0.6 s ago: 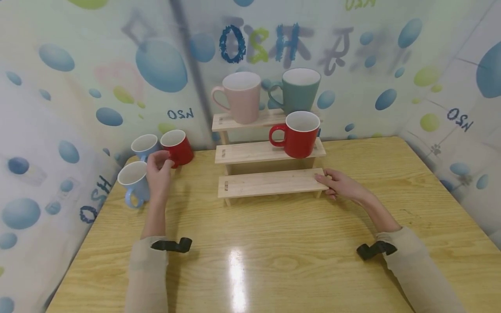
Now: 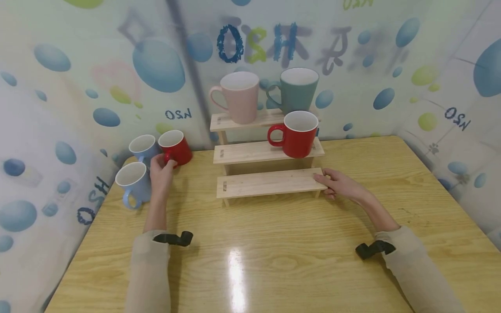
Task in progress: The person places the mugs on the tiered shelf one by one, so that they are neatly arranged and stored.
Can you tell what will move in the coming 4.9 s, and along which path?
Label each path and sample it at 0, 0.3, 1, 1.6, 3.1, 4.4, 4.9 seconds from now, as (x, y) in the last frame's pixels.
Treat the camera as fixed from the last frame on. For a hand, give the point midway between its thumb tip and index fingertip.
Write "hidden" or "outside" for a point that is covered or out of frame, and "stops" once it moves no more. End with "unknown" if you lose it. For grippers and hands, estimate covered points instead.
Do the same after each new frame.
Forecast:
red mug: (175, 147) (174, 147) (174, 156) (176, 155) (208, 144) (235, 143) (241, 139)
left hand: (164, 158) (167, 159) (167, 167) (161, 165) (186, 150) (210, 146) (217, 141)

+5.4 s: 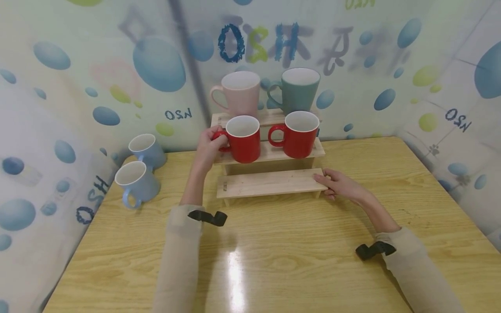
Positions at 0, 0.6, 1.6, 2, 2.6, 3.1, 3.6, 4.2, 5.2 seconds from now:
left hand: (220, 138) (216, 136) (176, 148) (160, 155) (125, 167) (113, 183) (128, 195) (123, 198) (121, 193)

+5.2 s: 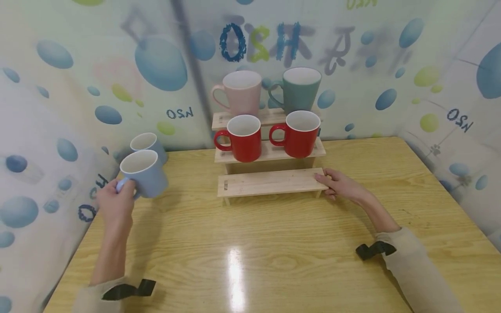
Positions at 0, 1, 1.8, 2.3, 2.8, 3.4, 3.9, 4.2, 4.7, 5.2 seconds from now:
light blue mug: (145, 173) (205, 176) (246, 179) (266, 178) (280, 178) (296, 174) (302, 172) stops
left hand: (123, 191) (178, 192) (219, 188) (239, 185) (254, 183) (270, 180) (278, 177) (280, 177) (280, 177) (275, 175)

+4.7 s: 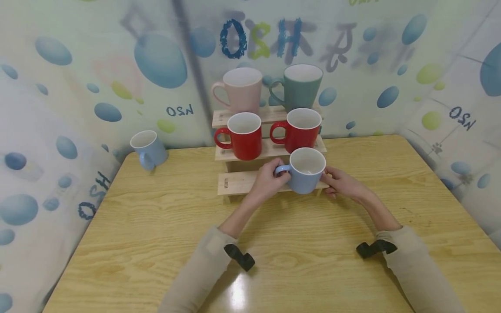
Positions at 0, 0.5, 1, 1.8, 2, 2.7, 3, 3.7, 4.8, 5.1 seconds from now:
light blue mug: (149, 149) (149, 149) (149, 149) (149, 149) (149, 149) (149, 149) (148, 149) (148, 155) (159, 165) (168, 164)
left hand: (281, 175) (276, 173) (252, 177) (197, 172) (177, 171) (136, 166) (138, 162) (148, 168) (143, 179) (147, 180)

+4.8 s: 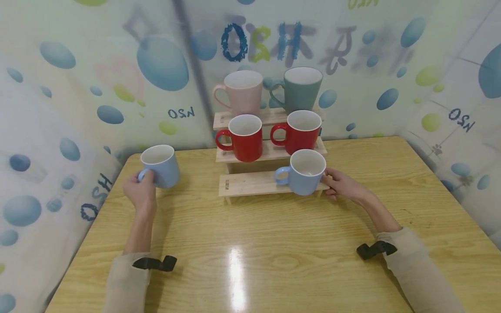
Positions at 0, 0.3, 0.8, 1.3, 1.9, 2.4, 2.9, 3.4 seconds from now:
light blue mug: (161, 166) (170, 166) (189, 172) (213, 177) (234, 181) (241, 177) (244, 176) (249, 176)
left hand: (144, 180) (149, 181) (164, 186) (186, 190) (206, 188) (214, 185) (220, 183) (224, 182)

